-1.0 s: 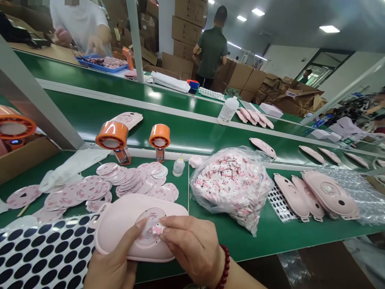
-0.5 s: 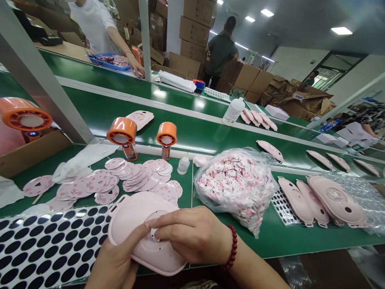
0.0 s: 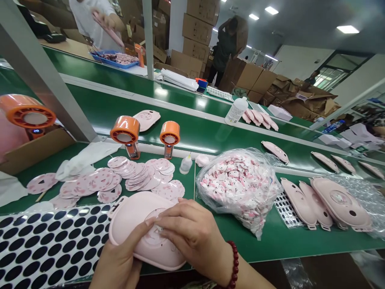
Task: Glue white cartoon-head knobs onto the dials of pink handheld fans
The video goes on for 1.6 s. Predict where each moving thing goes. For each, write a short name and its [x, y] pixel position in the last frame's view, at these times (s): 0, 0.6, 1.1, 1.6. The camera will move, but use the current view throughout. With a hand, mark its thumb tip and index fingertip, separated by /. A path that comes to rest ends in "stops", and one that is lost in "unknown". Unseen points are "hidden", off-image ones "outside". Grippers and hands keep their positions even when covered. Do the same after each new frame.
pink oval fan shell: [146, 230] [145, 228] [148, 230] [151, 221]
left hand: [159, 221]/[143, 201] [156, 212]/[142, 198] [158, 216]/[146, 201] [160, 210]/[139, 193]
right hand: [160, 231]/[153, 227] [164, 228]/[159, 214] [162, 241]/[150, 237] [166, 218]/[169, 198]

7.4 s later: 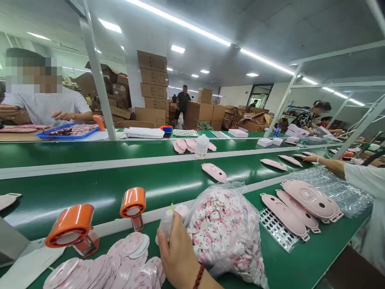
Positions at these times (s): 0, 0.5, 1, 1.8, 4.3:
small glue bottle with yellow nozzle: [167, 226] [189, 276] outside outside [160, 239]
right hand: [164, 234]/[168, 213] outside/[186, 263] outside outside outside

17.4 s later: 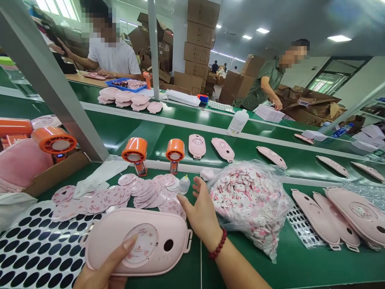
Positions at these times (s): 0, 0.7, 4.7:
small glue bottle with yellow nozzle: [183, 185] [200, 241] [188, 185]
pink oval fan shell: [136, 242] [135, 242] [154, 244]
left hand: [136, 238]/[121, 220] [144, 244]/[125, 216] [163, 244]/[152, 229]
right hand: [179, 197]/[192, 180] [190, 257]/[195, 234] [162, 250]/[161, 242]

